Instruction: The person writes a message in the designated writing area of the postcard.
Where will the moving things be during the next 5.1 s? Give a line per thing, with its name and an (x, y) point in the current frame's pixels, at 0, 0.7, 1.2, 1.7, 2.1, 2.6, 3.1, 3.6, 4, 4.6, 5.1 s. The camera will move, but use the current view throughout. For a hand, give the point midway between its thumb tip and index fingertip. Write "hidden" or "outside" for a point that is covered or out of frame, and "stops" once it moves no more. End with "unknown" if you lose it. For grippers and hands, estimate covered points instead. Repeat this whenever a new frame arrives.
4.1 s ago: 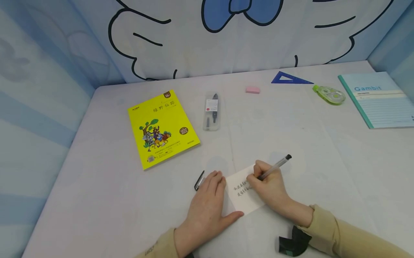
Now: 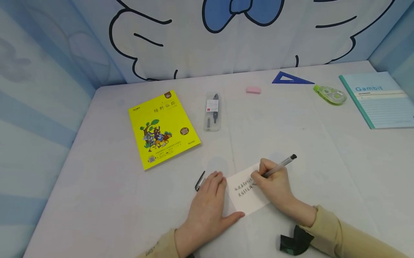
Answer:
clear pen with black grip: (277, 168) (276, 168) (278, 168) (279, 166) (279, 166) (279, 163) (281, 161) (286, 162) (294, 163) (296, 165) (297, 165)
right hand: (261, 176) (261, 176) (263, 175) (263, 175) (264, 175) (263, 174) (261, 169) (266, 170) (276, 166) (279, 168) (279, 169)

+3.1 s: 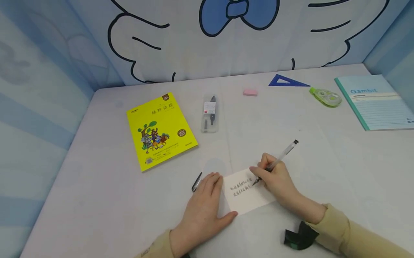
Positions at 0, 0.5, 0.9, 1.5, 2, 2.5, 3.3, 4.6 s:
clear pen with black grip: (276, 162) (282, 163) (289, 164) (291, 166) (292, 166) (293, 166) (290, 166) (266, 180)
pen cap with black clip: (197, 183) (197, 183) (197, 183) (197, 183) (197, 183) (197, 183) (205, 183) (236, 192)
left hand: (229, 194) (229, 192) (228, 191) (226, 190) (221, 183) (201, 182) (206, 185) (237, 195)
right hand: (257, 170) (262, 171) (271, 167) (274, 169) (275, 170) (276, 169) (271, 168) (253, 182)

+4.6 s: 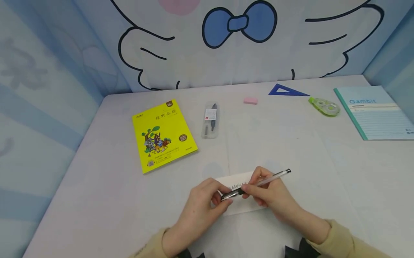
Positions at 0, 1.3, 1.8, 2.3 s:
clear pen with black grip: (260, 183) (253, 177) (263, 183) hidden
pen cap with black clip: (230, 194) (234, 198) (263, 211) hidden
left hand: (232, 197) (239, 201) (234, 208) unknown
right hand: (248, 185) (248, 178) (258, 178) unknown

